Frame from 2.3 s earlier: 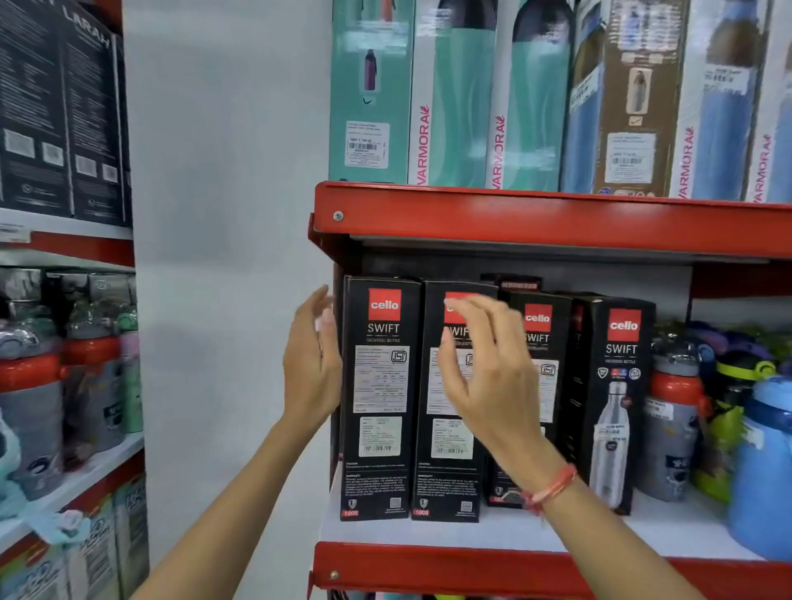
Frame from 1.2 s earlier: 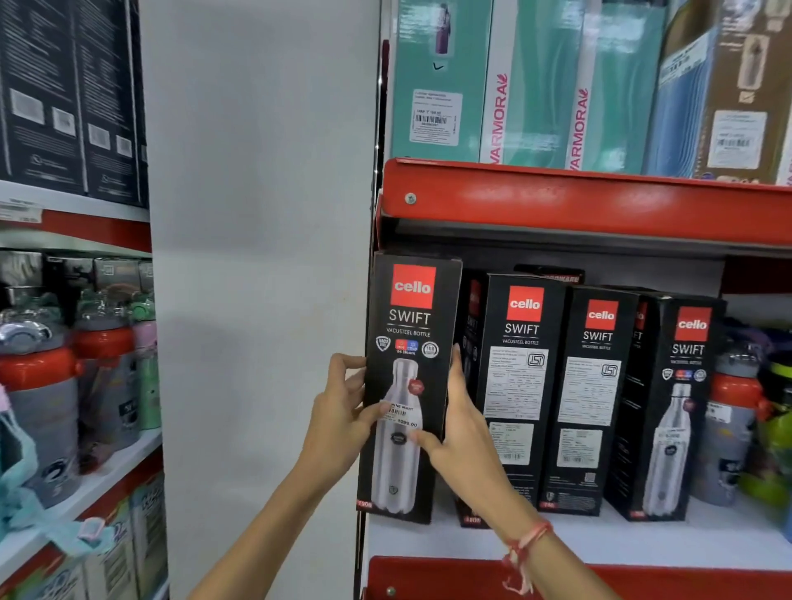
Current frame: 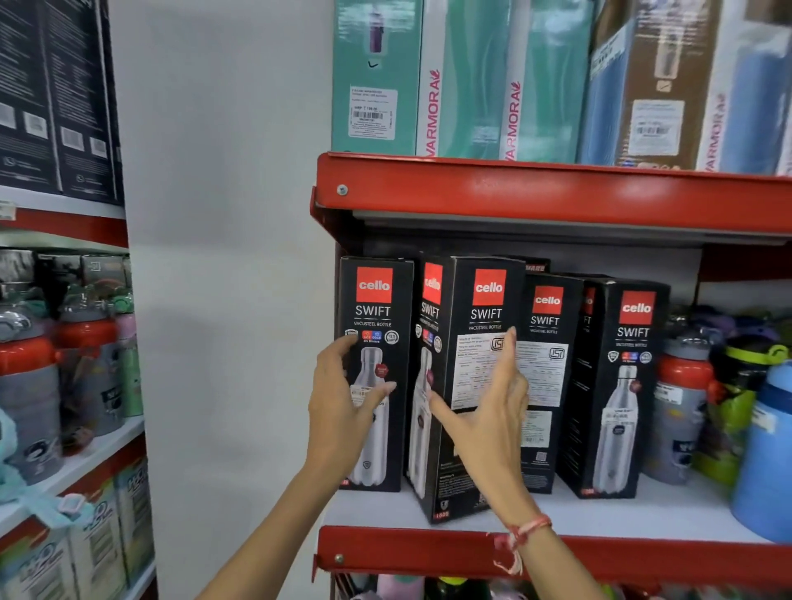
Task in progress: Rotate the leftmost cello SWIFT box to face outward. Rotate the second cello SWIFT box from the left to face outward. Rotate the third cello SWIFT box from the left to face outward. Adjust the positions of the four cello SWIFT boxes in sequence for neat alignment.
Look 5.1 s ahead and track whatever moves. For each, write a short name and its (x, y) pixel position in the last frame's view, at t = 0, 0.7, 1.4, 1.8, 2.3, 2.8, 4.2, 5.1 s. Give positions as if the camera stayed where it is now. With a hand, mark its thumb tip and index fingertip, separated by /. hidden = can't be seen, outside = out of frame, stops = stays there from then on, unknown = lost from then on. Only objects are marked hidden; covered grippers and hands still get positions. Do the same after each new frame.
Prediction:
black cello SWIFT bottle box: (370, 375) (373, 376) (373, 376) (373, 376) (373, 376) (373, 376) (372, 374) (373, 399)
black cello SWIFT bottle box: (542, 384) (542, 384) (542, 384) (541, 382) (577, 387) (556, 380) (539, 378) (539, 378)
left hand: (394, 382)/(356, 335) (498, 422)/(439, 342) (464, 407)/(413, 347) (464, 398)/(448, 336) (595, 445)/(508, 350) (566, 421)/(515, 346) (350, 396)/(348, 381) (301, 451)/(337, 411)
right hand: (422, 392)/(514, 328) (488, 390)/(502, 314) (497, 362)/(514, 331) (501, 389)/(579, 331) (594, 407)/(646, 301) (565, 389)/(588, 304) (406, 409)/(406, 385) (405, 474)/(420, 425)

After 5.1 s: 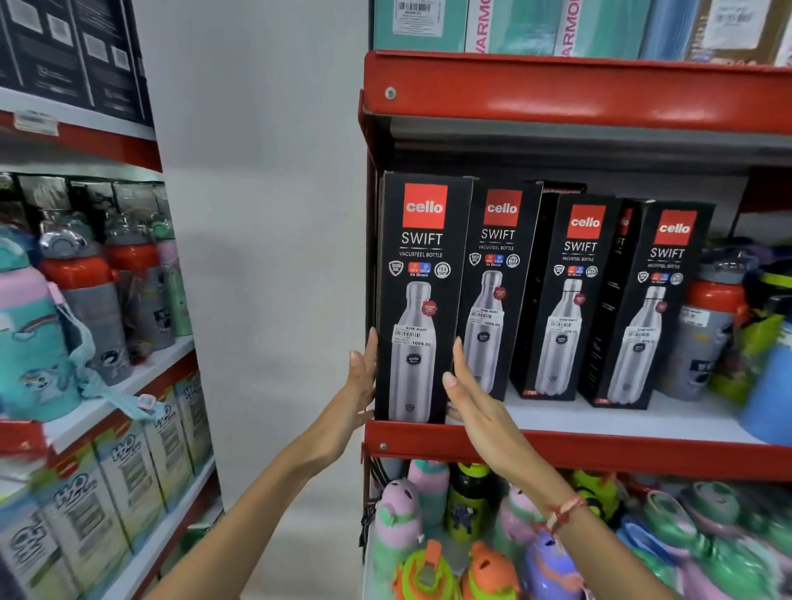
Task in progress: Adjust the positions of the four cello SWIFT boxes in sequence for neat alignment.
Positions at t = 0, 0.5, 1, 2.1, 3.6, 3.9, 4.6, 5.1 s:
black cello SWIFT bottle box: (493, 297) (493, 297) (491, 296) (511, 314) stops
black cello SWIFT bottle box: (568, 298) (568, 298) (568, 298) (568, 298) (580, 309) (577, 308) (596, 320) (610, 323)
left hand: (368, 339)/(383, 320) (373, 354)/(380, 324) (501, 338)/(458, 329) (472, 375)/(465, 362) (575, 348)/(534, 338) (578, 343)/(534, 343) (595, 364)/(540, 365) (610, 367)/(581, 348)
right hand: (447, 374)/(459, 335) (463, 380)/(458, 345) (524, 344)/(520, 334) (574, 385)/(549, 360) (608, 366)/(599, 357) (607, 342)/(587, 343) (635, 373)/(614, 353) (675, 376)/(638, 356)

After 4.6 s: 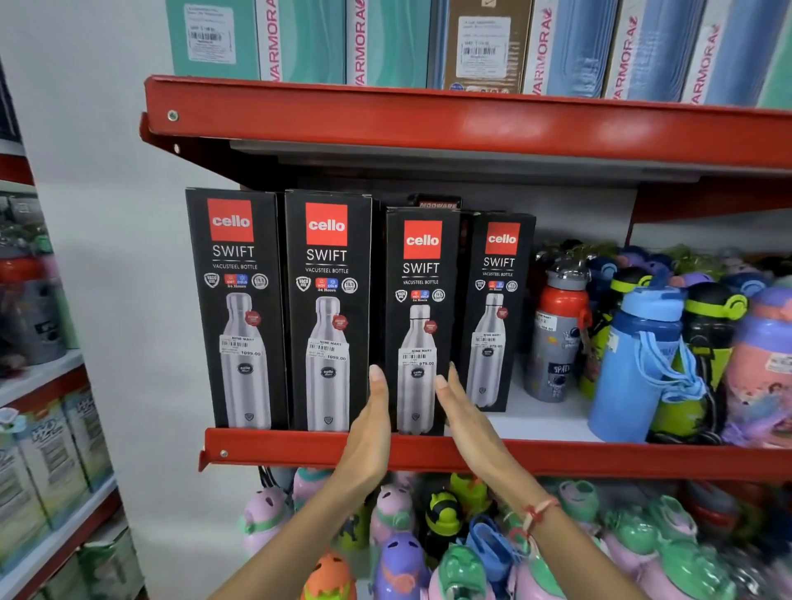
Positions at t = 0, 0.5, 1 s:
left hand: (378, 368)/(381, 370) (383, 370)/(385, 352) (475, 351)/(462, 351)
right hand: (439, 376)/(450, 358) (471, 378)/(462, 360) (505, 359)/(518, 340)

